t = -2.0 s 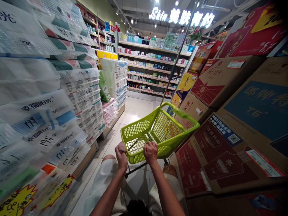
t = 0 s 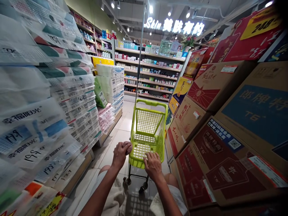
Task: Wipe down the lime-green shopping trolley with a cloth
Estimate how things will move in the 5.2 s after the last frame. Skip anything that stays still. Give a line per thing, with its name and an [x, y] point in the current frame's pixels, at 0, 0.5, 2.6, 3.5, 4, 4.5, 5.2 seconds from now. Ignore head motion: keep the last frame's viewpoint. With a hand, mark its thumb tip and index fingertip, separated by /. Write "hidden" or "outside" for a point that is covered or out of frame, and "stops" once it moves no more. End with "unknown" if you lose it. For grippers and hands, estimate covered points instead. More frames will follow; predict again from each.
lime-green shopping trolley: [148, 135] [144, 138] [140, 141] [141, 141] [142, 140] stops
small pinkish cloth: [127, 148] [128, 154] [127, 144] hidden hidden hidden [133, 155]
left hand: [125, 151]/[131, 146] [125, 163]/[130, 153] [130, 153]/[133, 151] unknown
right hand: [145, 158]/[144, 158] [149, 163]/[150, 169] [145, 171]/[145, 175] [147, 171]/[146, 174] [147, 167]/[146, 171] [148, 165]/[148, 169] [153, 168]/[150, 172]

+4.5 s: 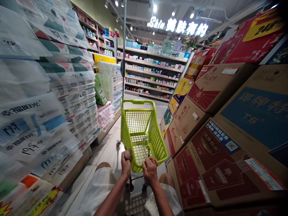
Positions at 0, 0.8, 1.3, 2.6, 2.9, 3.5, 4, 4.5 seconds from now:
small pinkish cloth: hidden [131, 152] [138, 151] [122, 123] [125, 131] [118, 132] [125, 140] [134, 155]
right hand: [145, 163]/[144, 167] [149, 166]/[146, 170] [158, 166]/[156, 171] [143, 163]/[146, 161] [146, 165]/[149, 164] [144, 167]/[147, 162] [147, 166]/[148, 163] [149, 167]/[148, 163]

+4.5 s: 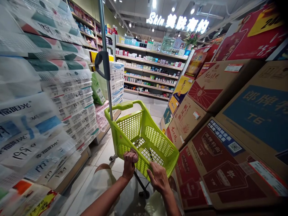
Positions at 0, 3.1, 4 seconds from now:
lime-green shopping trolley: [142, 142] [140, 136] [138, 137]
small pinkish cloth: [132, 156] [107, 133] [108, 130]
left hand: [131, 157]/[134, 152] [111, 138]/[106, 135] [107, 134]/[108, 128]
right hand: [148, 168]/[147, 164] [142, 148]/[144, 146] [147, 147]/[148, 146]

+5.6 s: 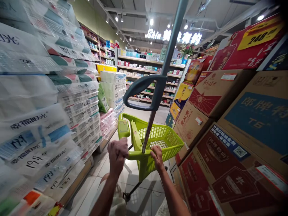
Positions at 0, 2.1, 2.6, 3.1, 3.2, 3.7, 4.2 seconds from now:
small pinkish cloth: hidden [126, 136] [131, 141] [137, 147] [138, 149] [139, 132] [144, 135]
right hand: [152, 151]/[152, 155] [160, 155]/[159, 153] [147, 159]/[147, 159] [165, 164]/[162, 167] [165, 163]/[163, 168] [162, 161]/[161, 168] [164, 160]/[162, 167]

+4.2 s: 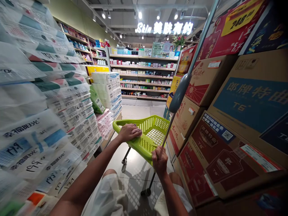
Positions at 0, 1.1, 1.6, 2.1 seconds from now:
small pinkish cloth: [136, 131] [133, 151] [119, 137] [127, 135]
left hand: [141, 135]/[139, 135] [134, 153]/[135, 149] [124, 138]/[122, 138] [132, 132]/[126, 138]
right hand: [155, 152]/[154, 158] [161, 151]/[157, 157] [160, 148]/[159, 153] [151, 142]/[153, 150]

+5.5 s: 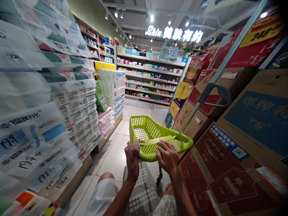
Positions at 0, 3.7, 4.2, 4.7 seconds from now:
lime-green shopping trolley: [153, 137] [154, 145] [154, 153] [154, 155]
small pinkish cloth: [135, 147] [144, 167] [144, 162] [145, 155]
left hand: [135, 145]/[133, 143] [136, 155]/[143, 160] unknown
right hand: [158, 149]/[156, 152] [170, 155]/[165, 160] [181, 163]/[176, 170] [191, 168]/[185, 175]

